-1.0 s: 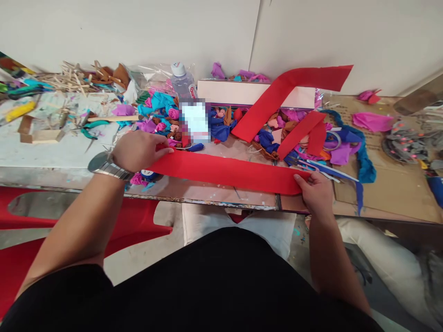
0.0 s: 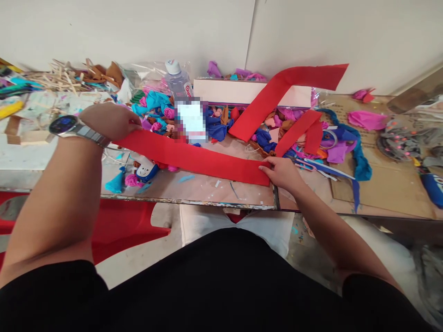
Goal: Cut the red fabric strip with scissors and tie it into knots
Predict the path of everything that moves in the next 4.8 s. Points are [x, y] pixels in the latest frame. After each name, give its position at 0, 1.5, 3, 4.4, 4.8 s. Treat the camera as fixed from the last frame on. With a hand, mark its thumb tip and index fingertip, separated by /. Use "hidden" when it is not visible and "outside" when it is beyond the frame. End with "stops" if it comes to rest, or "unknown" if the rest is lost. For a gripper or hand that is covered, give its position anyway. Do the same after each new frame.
long red fabric strip: [192, 159] [179, 172] stops
left hand: [139, 123]/[135, 123] [241, 177]/[236, 170] [246, 185]/[247, 169] [244, 194]/[252, 170] [244, 194]/[252, 170]
right hand: [261, 167]/[261, 168] [249, 161]/[251, 162] [254, 163]/[244, 164] stops

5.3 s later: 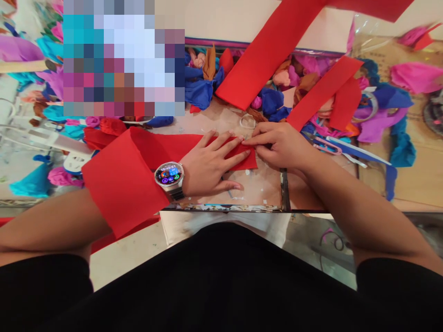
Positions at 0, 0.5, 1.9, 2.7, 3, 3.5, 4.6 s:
left hand: [243, 187]/[249, 154] [242, 182]/[246, 150] [242, 179]/[245, 148] [242, 180]/[244, 148] [242, 180]/[245, 148] [241, 179]/[242, 148] [245, 181]/[238, 150]
right hand: [257, 145]/[241, 147] [256, 145]/[241, 147] [259, 144]/[244, 146] [260, 145]/[248, 150] [264, 145]/[257, 154] [263, 146]/[259, 155] [250, 146]/[241, 140]

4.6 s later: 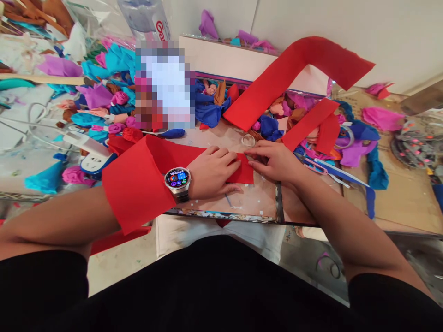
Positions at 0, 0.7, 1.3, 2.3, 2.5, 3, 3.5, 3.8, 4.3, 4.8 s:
left hand: [244, 191]/[239, 164] [244, 188]/[244, 160] [244, 187]/[244, 158] [243, 191]/[248, 164] stops

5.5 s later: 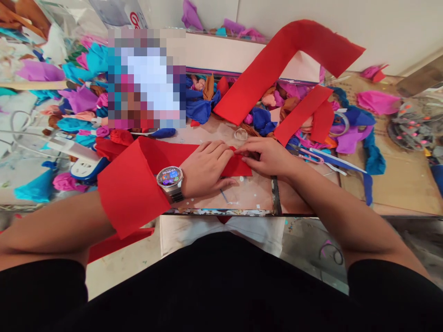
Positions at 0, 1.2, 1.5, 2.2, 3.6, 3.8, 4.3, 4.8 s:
left hand: [242, 185]/[236, 158] [239, 189]/[240, 166] [239, 189]/[240, 166] [239, 190]/[241, 166] [239, 188]/[244, 161] [239, 188]/[244, 160] [239, 183]/[240, 154] [238, 179]/[239, 148]
right hand: [244, 159]/[235, 157] [243, 158]/[235, 154] [244, 156]/[237, 155] [244, 155]/[235, 153] [252, 160]/[245, 166] [252, 162]/[245, 168] [252, 162]/[245, 168] [247, 163]/[241, 155]

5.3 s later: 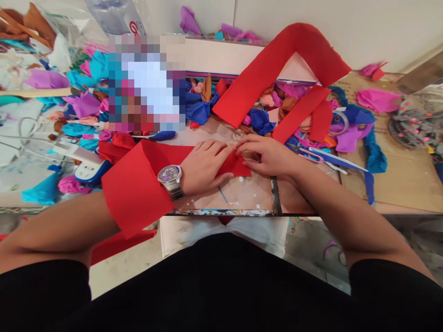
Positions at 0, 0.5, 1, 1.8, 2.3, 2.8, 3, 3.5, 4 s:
long red fabric strip: [141, 172] [141, 172] [142, 173] [140, 172] [139, 171] [144, 174] [146, 172] [148, 173] [153, 171]
left hand: [236, 175]/[236, 146] [233, 174]/[234, 154] [233, 173]/[235, 152] [229, 157]/[227, 159] [230, 153]/[228, 155] [228, 147]/[227, 149] [230, 153]/[229, 153] [230, 149]/[231, 150] [229, 149]/[230, 149]
right hand: [246, 163]/[236, 158] [245, 163]/[234, 163] [245, 163]/[235, 160] [239, 164]/[235, 161] [236, 164]/[236, 155] [239, 154]/[236, 149] [238, 156]/[235, 153] [235, 158]/[239, 155] [190, 235]/[165, 217]

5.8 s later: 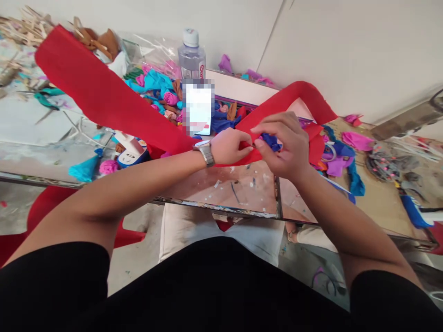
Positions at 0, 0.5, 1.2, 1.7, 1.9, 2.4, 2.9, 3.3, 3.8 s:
right hand: [257, 141]/[253, 131] [256, 158]/[256, 146] [253, 159]/[250, 156] [253, 158]/[250, 156] [252, 158]/[250, 157] [252, 158]/[250, 157] [252, 157]/[251, 158] [250, 156]/[250, 156] [250, 151]/[250, 153]

